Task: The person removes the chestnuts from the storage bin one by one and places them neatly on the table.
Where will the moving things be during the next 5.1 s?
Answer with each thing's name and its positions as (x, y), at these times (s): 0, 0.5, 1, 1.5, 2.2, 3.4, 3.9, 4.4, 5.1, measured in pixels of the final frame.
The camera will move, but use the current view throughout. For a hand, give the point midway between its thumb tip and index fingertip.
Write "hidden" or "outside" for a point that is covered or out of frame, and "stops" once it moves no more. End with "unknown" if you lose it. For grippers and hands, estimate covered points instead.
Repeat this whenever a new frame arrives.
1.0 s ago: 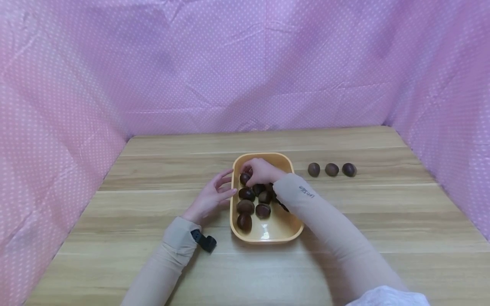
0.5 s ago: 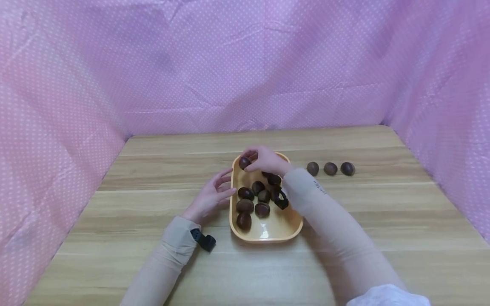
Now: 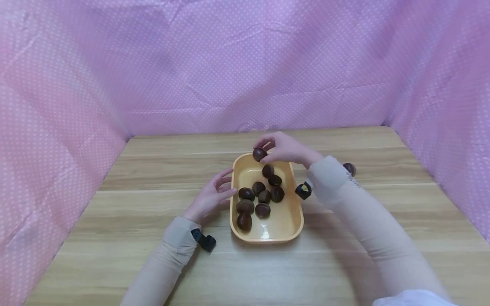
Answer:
dark brown chestnut: (260, 155) (290, 164) (322, 169) (362, 160) (370, 167) stops
right hand: (256, 156) (287, 165) (322, 170) (361, 161) (369, 167) (357, 158) (324, 151) (287, 150) (247, 151)

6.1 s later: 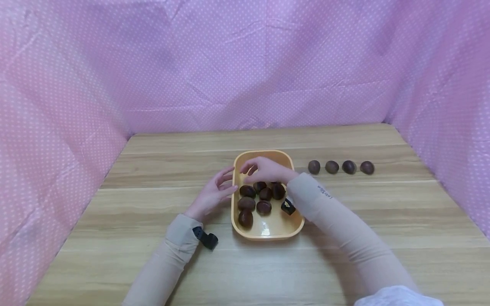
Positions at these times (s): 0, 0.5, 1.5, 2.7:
dark brown chestnut: (247, 191) (247, 191) (245, 188) (253, 161)
right hand: (240, 180) (243, 187) (243, 191) (249, 163)

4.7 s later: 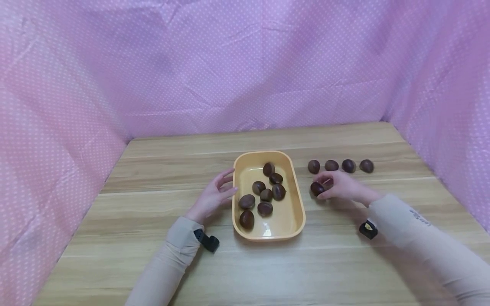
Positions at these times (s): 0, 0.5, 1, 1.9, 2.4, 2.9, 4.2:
right hand: (315, 192) (314, 191) (314, 191) (319, 183) (314, 180) (300, 181) (244, 181)

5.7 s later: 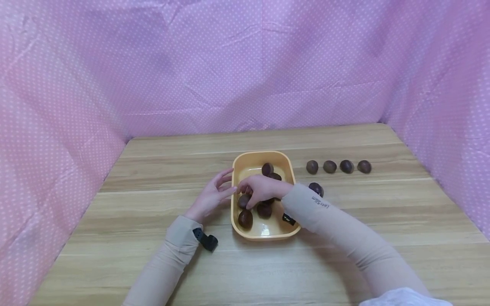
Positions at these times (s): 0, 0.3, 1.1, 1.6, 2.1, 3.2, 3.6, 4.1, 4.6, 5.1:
brown oval chestnut: (244, 201) (244, 202) (245, 194) (249, 181) (262, 181) (305, 182) (325, 181) (335, 185) stops
right hand: (240, 203) (241, 206) (242, 198) (245, 185) (258, 185) (302, 185) (323, 183) (332, 188) stops

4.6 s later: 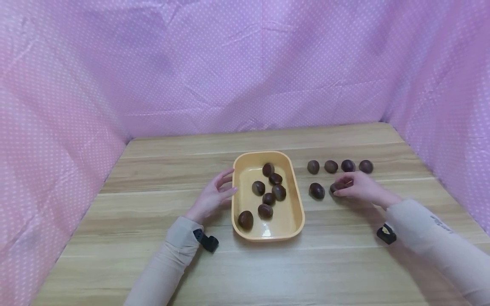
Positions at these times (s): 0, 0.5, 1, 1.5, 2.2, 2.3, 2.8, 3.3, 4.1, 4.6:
right hand: (335, 190) (333, 190) (334, 190) (336, 184) (326, 179) (323, 179) (306, 182) (283, 178) (248, 182) (238, 203)

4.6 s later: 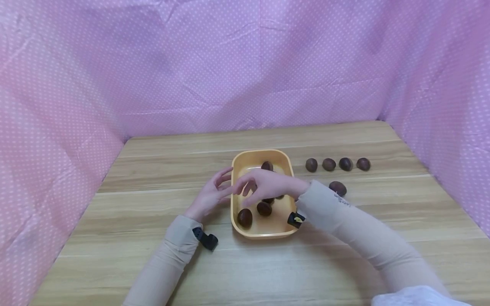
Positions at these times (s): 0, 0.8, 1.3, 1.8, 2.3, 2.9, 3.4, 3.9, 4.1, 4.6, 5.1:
dark brown chestnut: (244, 218) (244, 218) (244, 218) (244, 218) (245, 217) (248, 200) (253, 189) (270, 179) (283, 177) (330, 176) (358, 182)
right hand: (236, 202) (238, 216) (240, 224) (242, 226) (242, 225) (244, 206) (249, 195) (266, 185) (280, 181) (325, 180) (353, 185)

